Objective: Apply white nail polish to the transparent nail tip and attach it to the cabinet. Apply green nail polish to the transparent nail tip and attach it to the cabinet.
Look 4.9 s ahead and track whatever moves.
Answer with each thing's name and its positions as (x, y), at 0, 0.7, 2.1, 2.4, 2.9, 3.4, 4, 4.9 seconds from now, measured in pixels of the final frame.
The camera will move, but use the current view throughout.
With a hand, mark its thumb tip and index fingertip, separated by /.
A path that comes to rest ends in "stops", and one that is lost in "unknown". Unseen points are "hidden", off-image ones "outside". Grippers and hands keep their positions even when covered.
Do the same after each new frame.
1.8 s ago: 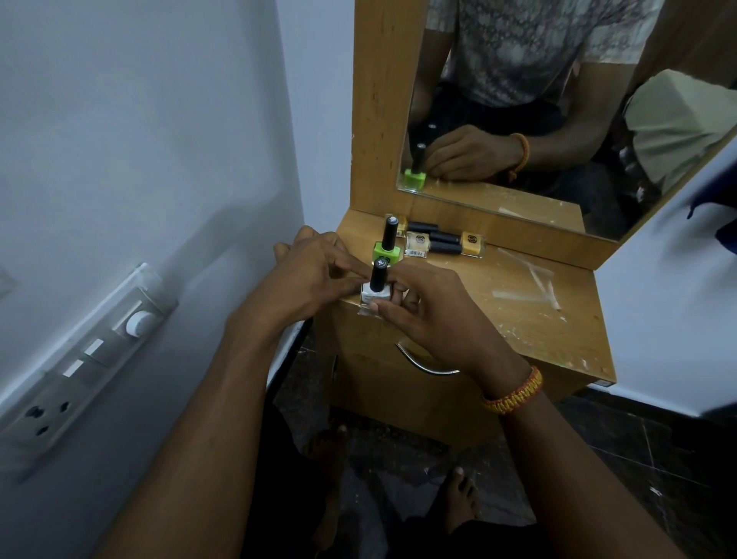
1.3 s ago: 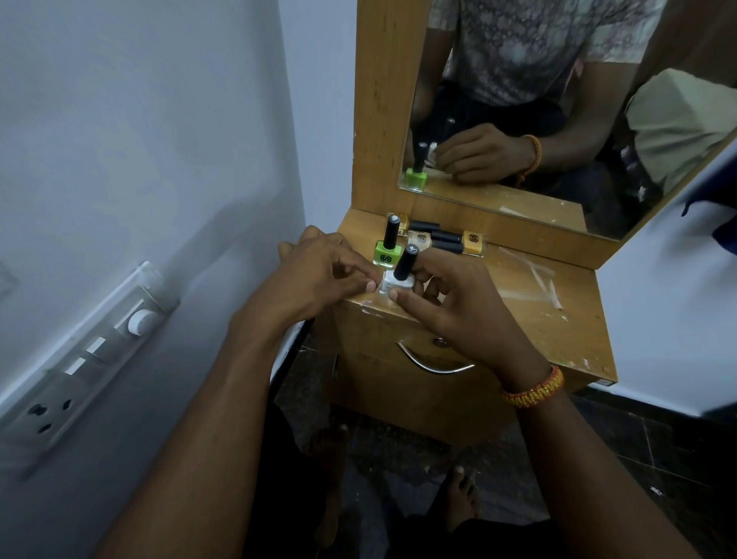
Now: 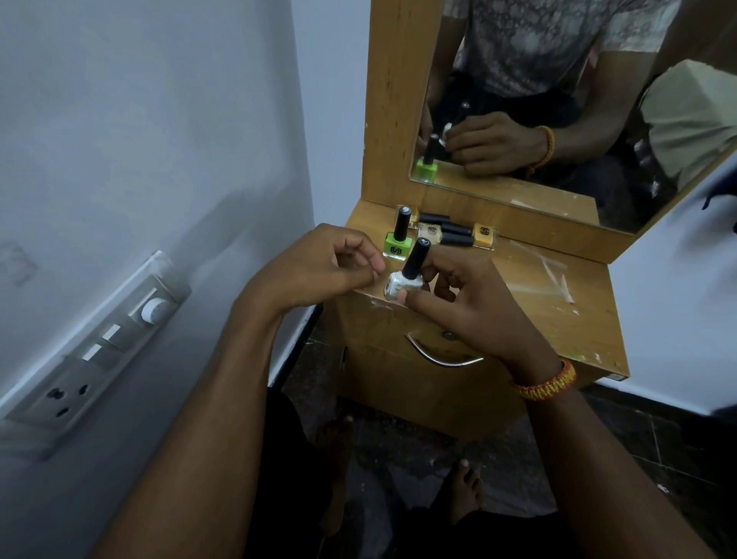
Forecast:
white nail polish bottle: (408, 275) (396, 272) (382, 269) (376, 270) stops
white-painted clear nail tip: (375, 288) (379, 301) (370, 301) stops
long transparent nail tip: (534, 289) (534, 289) (534, 289) (534, 289) (534, 289) (534, 289) (523, 285) (506, 279)
left hand: (374, 273)/(384, 271) (382, 272)/(379, 265) (374, 266)/(385, 258) (362, 265)/(378, 257) (362, 268)/(379, 258) (365, 260)/(380, 254) (511, 238)/(542, 226) (503, 280)/(492, 252)
right hand: (404, 293)/(408, 283) (394, 285)/(398, 264) (391, 290)/(391, 260) (385, 289)/(384, 263) (382, 291)/(383, 262) (408, 282)/(402, 251) (550, 276)/(541, 268) (515, 278)/(502, 278)

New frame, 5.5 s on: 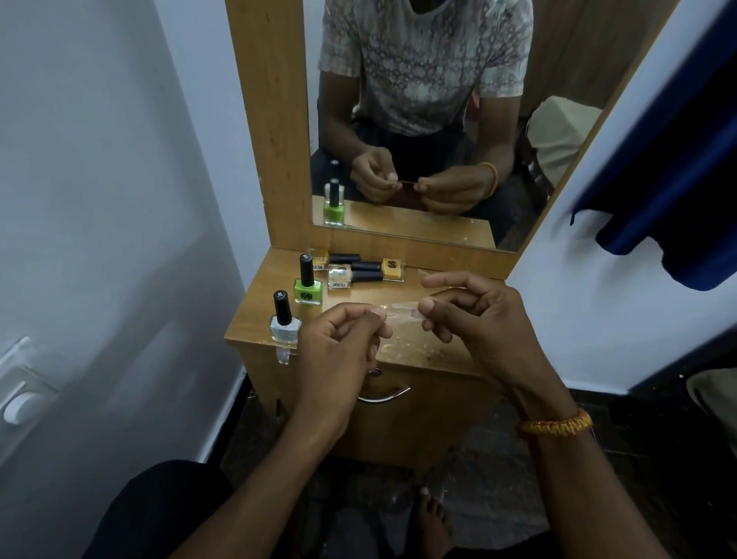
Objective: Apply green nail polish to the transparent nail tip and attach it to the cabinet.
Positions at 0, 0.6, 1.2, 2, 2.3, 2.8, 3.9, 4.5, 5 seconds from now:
long transparent nail tip: (402, 310) (401, 311) (394, 332) (395, 332) (388, 327) (395, 327) (398, 336) stops
green nail polish bottle: (307, 292) (307, 292) (307, 292) (307, 292) (307, 292) (307, 292) (383, 263) (433, 305) (418, 306)
black cap with green polish brush: (306, 270) (306, 270) (306, 270) (306, 270) (306, 270) (306, 270) (407, 238) (458, 283) (439, 282)
left hand: (375, 312)/(384, 315) (375, 303)/(363, 304) (382, 329)/(390, 318) (390, 344)/(395, 332) (392, 340)/(397, 334) (389, 340)/(396, 323) (396, 343)/(395, 322) (391, 313)/(395, 297) (423, 321)/(408, 290)
right hand: (429, 304)/(427, 282) (432, 312)/(434, 300) (405, 323)/(403, 318) (410, 327)/(396, 320) (408, 329)/(396, 321) (411, 330)/(398, 325) (385, 246)/(383, 241) (442, 284)/(440, 281) (432, 270)/(431, 290)

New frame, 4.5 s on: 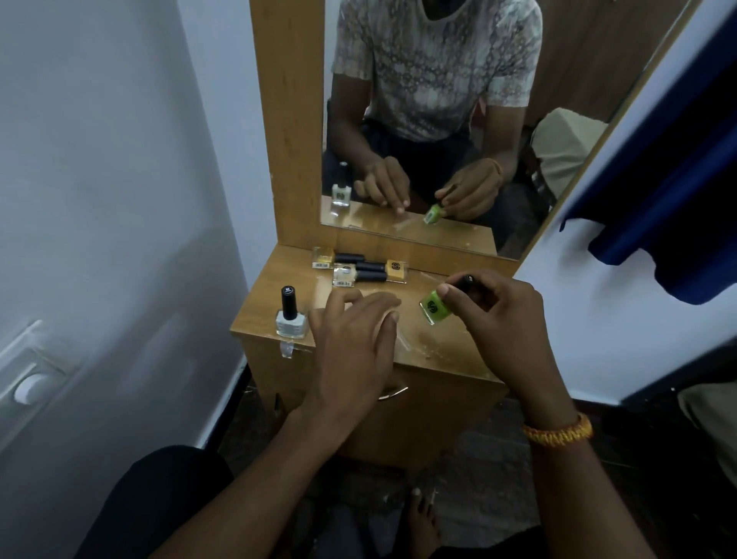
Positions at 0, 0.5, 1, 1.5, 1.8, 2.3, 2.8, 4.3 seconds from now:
green nail polish bottle: (435, 307) (420, 307) (408, 305) (402, 305) (399, 301) (398, 300) (396, 302) (361, 291)
black cap with green polish brush: (461, 287) (443, 285) (432, 288) (426, 289) (423, 284) (424, 284) (423, 289) (457, 273)
left hand: (394, 313)/(399, 297) (425, 322)/(412, 292) (411, 314)/(409, 287) (402, 316)/(402, 288) (400, 313)/(399, 286) (399, 312)/(399, 287) (396, 315)/(394, 289) (360, 304)/(346, 276)
right hand: (445, 287)/(444, 284) (436, 272)/(434, 292) (427, 278)/(432, 271) (421, 278)/(423, 279) (414, 275)/(417, 273) (421, 283)/(422, 258) (427, 293)/(422, 282) (467, 277)/(457, 267)

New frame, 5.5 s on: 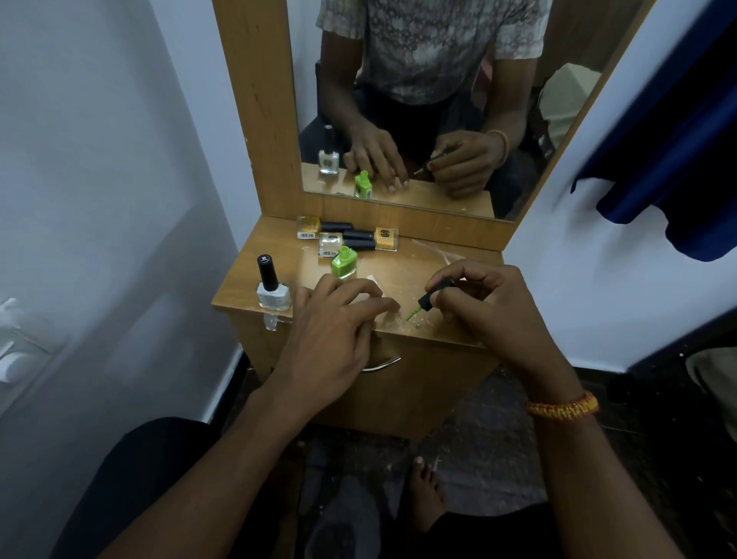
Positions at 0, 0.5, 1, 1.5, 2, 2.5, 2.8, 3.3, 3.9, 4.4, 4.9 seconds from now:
black cap with green polish brush: (435, 295) (433, 292) (420, 304) (423, 304) (425, 303) (427, 300) (419, 304) (423, 300) (419, 304) (427, 300) (428, 290)
right hand: (438, 291)/(429, 289) (434, 291)/(426, 286) (417, 308)/(408, 299) (418, 309)/(410, 302) (419, 307)/(412, 301) (422, 303)/(416, 299) (414, 307)/(407, 303) (418, 301)/(414, 299) (411, 308)/(408, 305) (420, 301)/(418, 301) (421, 294)/(421, 294)

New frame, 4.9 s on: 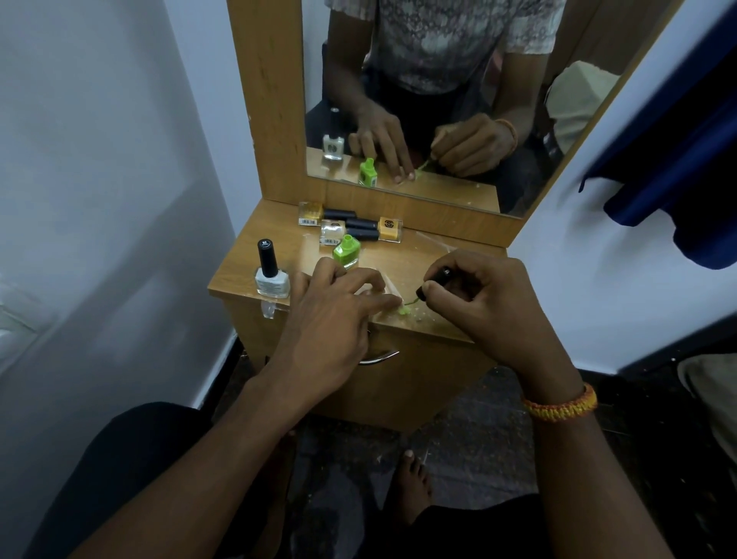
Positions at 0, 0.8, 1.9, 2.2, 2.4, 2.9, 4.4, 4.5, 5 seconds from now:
black cap with green polish brush: (433, 284) (429, 289) (422, 294) (426, 288) (419, 301) (428, 294) (434, 292) (429, 288) (446, 260)
right hand: (426, 287)/(426, 287) (420, 293)/(421, 291) (414, 301)/(415, 296) (421, 296)/(417, 288) (414, 308)/(408, 302) (423, 297)/(417, 293) (427, 292)/(425, 293) (422, 291)/(419, 290) (442, 256)/(435, 255)

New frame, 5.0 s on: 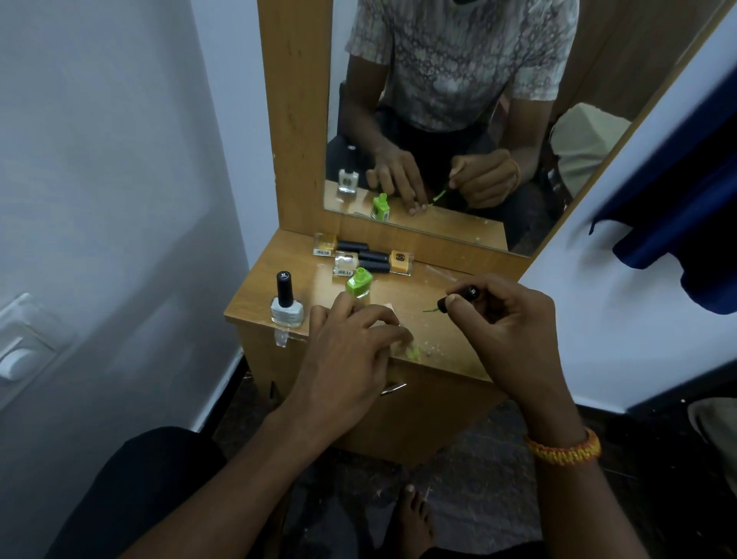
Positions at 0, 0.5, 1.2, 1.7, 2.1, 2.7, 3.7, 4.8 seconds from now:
black cap with green polish brush: (457, 299) (449, 270) (381, 241) (374, 245) (370, 248) (365, 255) (362, 260) (366, 264)
left hand: (388, 341)/(411, 337) (368, 309)/(384, 304) (363, 279)/(342, 251) (359, 286)/(349, 261) (361, 287)/(351, 263) (360, 286)/(352, 264) (360, 288)/(354, 270) (362, 288)/(356, 262)
right hand: (454, 295)/(446, 293) (446, 267)/(446, 261) (377, 226)/(380, 244) (366, 234)/(372, 245) (364, 239)/(370, 252) (360, 249)/(367, 263) (362, 266)/(348, 231) (364, 263)/(366, 261)

